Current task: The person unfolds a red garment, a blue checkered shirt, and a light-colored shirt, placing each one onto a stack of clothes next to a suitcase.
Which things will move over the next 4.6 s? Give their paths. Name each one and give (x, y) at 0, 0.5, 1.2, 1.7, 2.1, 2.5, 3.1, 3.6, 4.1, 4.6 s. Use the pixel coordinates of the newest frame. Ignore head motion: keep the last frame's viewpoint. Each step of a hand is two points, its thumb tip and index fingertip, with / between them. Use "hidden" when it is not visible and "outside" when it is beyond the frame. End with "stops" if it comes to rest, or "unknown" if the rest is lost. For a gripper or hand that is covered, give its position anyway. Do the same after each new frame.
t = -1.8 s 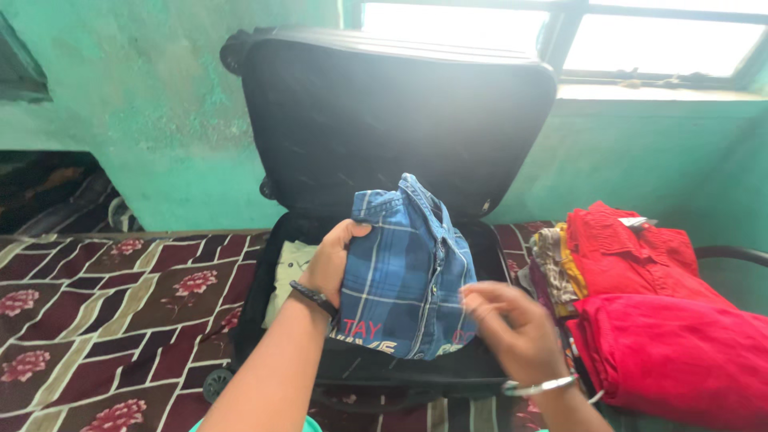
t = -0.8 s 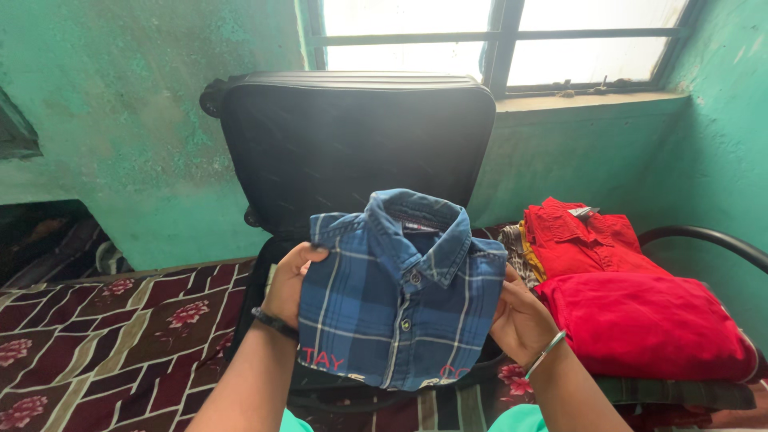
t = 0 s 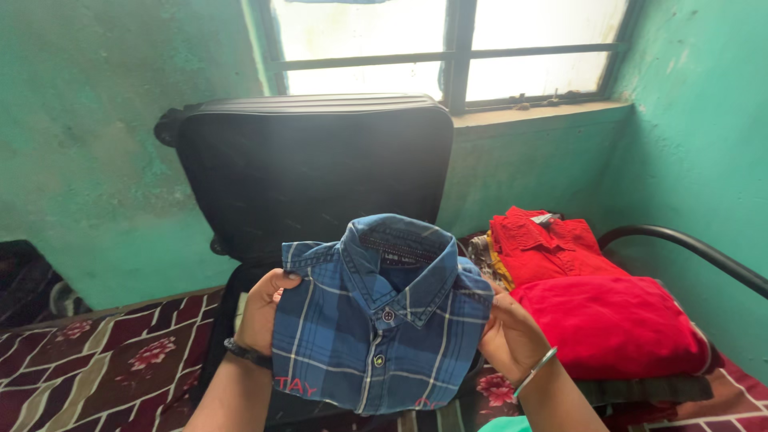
blue checkered shirt: (378, 324) (402, 321) (370, 320) (372, 336) (373, 343) (387, 325) (430, 322) (488, 303) (621, 319) (602, 315)
left hand: (294, 276)/(313, 274) (318, 266)/(335, 265) (300, 259)/(316, 260) (291, 264)/(312, 270) (293, 265)/(310, 273) (307, 265)/(328, 271) (368, 254)/(390, 261) (398, 257)/(432, 270) (534, 277)/(545, 289) (515, 284)/(533, 294)
right hand: (490, 295)/(464, 276) (529, 279)/(480, 283) (459, 317)/(458, 304) (463, 300)/(458, 282) (457, 316)/(428, 313) (474, 315)/(460, 274) (478, 270)/(450, 263) (558, 252)/(535, 255) (660, 264)/(645, 276) (655, 287)/(645, 274)

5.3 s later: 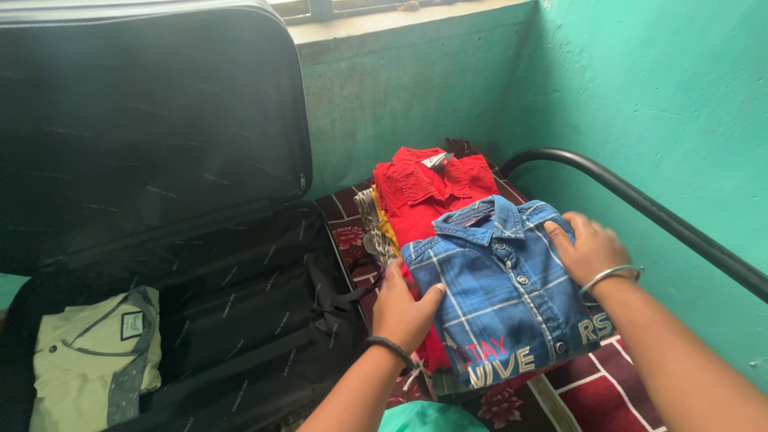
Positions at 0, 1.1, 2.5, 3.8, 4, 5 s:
blue checkered shirt: (509, 294) (255, 319) stops
cream shirt with grey trim: (96, 358) (96, 358) (96, 358) (136, 340) (148, 348) (243, 340)
left hand: (439, 286)/(403, 256) (485, 334)/(444, 253) (172, 351)/(126, 306) (100, 336)/(136, 319) (107, 348)/(148, 329) (144, 356)/(139, 333)
right hand: (549, 227)/(566, 219) (495, 265)/(516, 222) (215, 345)/(241, 303) (142, 395)/(148, 344) (159, 388)/(180, 342) (318, 311)/(333, 278)

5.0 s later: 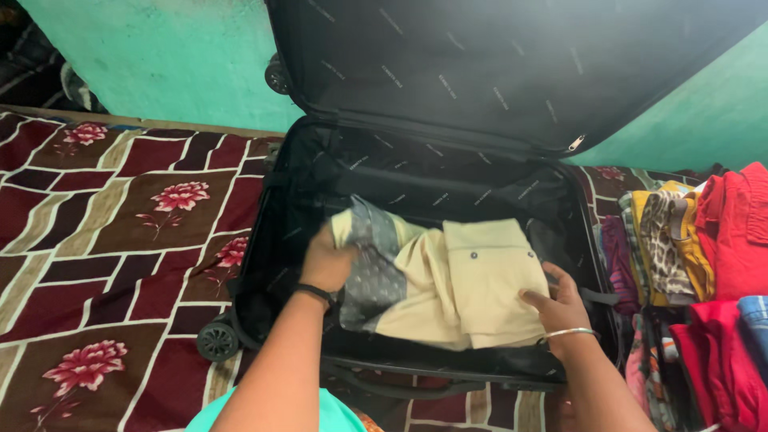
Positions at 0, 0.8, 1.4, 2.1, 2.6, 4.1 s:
cream shirt with grey trim: (438, 278) (430, 257) (462, 267) (467, 276) stops
left hand: (357, 245)/(356, 220) (369, 281)/(369, 267) (422, 273)/(418, 262) (532, 303)/(521, 287) (522, 285)/(524, 277) (556, 262)/(561, 273)
right hand: (523, 293)/(543, 267) (436, 293)/(477, 252) (587, 297)/(583, 282) (579, 297)/(590, 299) (601, 300)/(594, 289) (580, 291)/(576, 283)

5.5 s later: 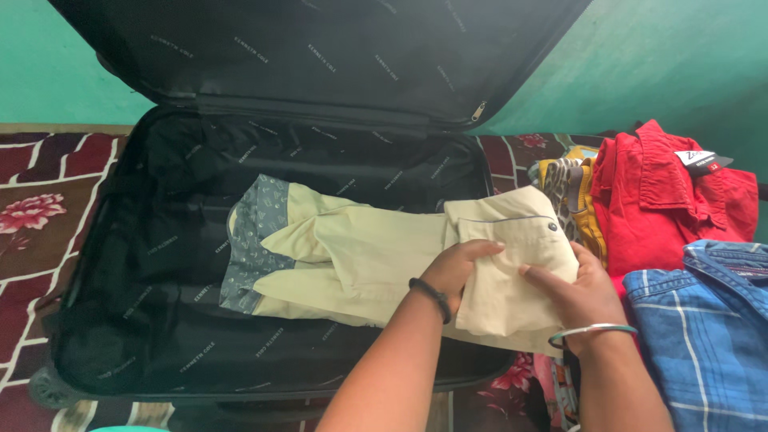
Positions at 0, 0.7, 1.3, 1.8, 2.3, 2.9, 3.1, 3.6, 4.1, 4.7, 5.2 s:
cream shirt with grey trim: (402, 262) (357, 251) (360, 248) (364, 255) (352, 253) (364, 255) (366, 253) (295, 221) (298, 233) (372, 262) (364, 259)
left hand: (497, 245)/(509, 243) (439, 218)/(461, 234) (357, 222)/(391, 229) (417, 229)/(446, 231) (373, 228)/(365, 230) (409, 265)/(385, 225) (392, 247)/(376, 227) (273, 177)/(294, 190) (265, 200)/(271, 203) (375, 217)/(378, 235) (395, 250)/(388, 248)
right hand: (524, 270)/(536, 244) (416, 288)/(464, 228) (447, 256)/(462, 257) (468, 251)/(475, 241) (411, 285)/(431, 249) (439, 265)/(455, 264) (425, 251)/(448, 247) (290, 233)/(294, 198) (332, 226)/(335, 237) (459, 270)/(482, 246) (394, 278)/(413, 247)

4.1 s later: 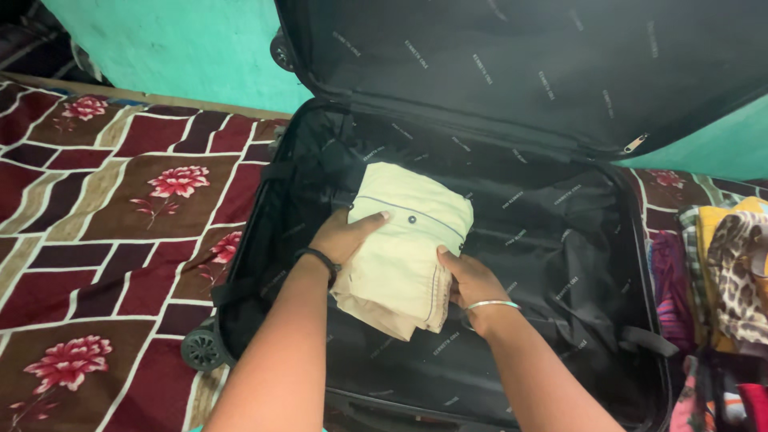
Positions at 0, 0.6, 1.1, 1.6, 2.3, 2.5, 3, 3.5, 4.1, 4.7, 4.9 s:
cream shirt with grey trim: (404, 250) (470, 290) (470, 289) (524, 309) (532, 307) (535, 313) (528, 309) (503, 300) (489, 295) (472, 291) (468, 291)
left hand: (384, 214)/(379, 216) (485, 247)/(480, 264) (504, 284)/(491, 280) (645, 299)/(627, 297) (648, 323)/(643, 309) (662, 327)/(664, 316) (653, 338)/(609, 301) (628, 277)/(653, 313) (557, 262)/(578, 281) (496, 275)/(479, 254) (507, 288)/(495, 248)
right hand: (442, 250)/(434, 258) (565, 316)/(592, 294) (510, 316)/(522, 284) (705, 346)/(726, 297) (687, 339)/(739, 312) (702, 345)/(762, 306) (716, 366)/outside (643, 362)/(715, 293) (556, 368)/(592, 299) (561, 330)/(585, 295) (532, 337)/(561, 298)

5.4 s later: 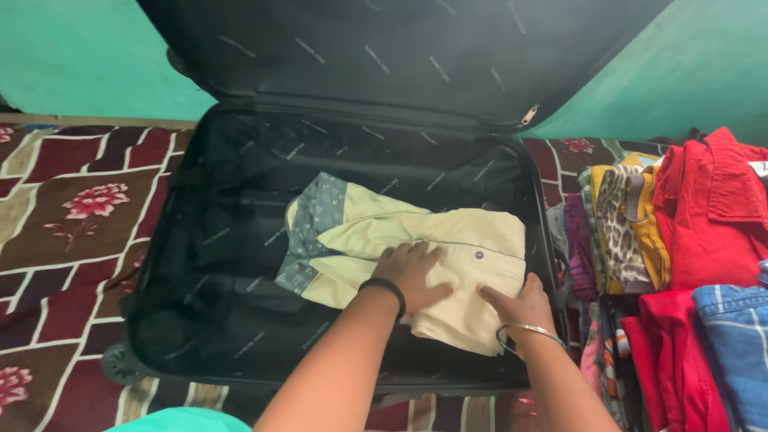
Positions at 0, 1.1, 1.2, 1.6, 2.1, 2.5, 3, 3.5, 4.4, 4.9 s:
cream shirt with grey trim: (414, 262) (364, 230) (364, 233) (387, 219) (428, 219) (416, 294) (646, 251) outside outside (755, 250)
left hand: (450, 284)/(440, 244) (333, 206)/(329, 200) (326, 213)/(329, 204) (330, 199)/(342, 191) (351, 179)/(398, 202) (389, 253)/(390, 240) (654, 152)/(671, 136) outside outside (702, 201)/(661, 193)
right hand: (482, 291)/(511, 284) (404, 229)/(400, 242) (396, 228)/(398, 241) (401, 221)/(404, 204) (442, 287)/(430, 240) (469, 288)/(496, 262) (742, 255)/(661, 244) outside outside outside

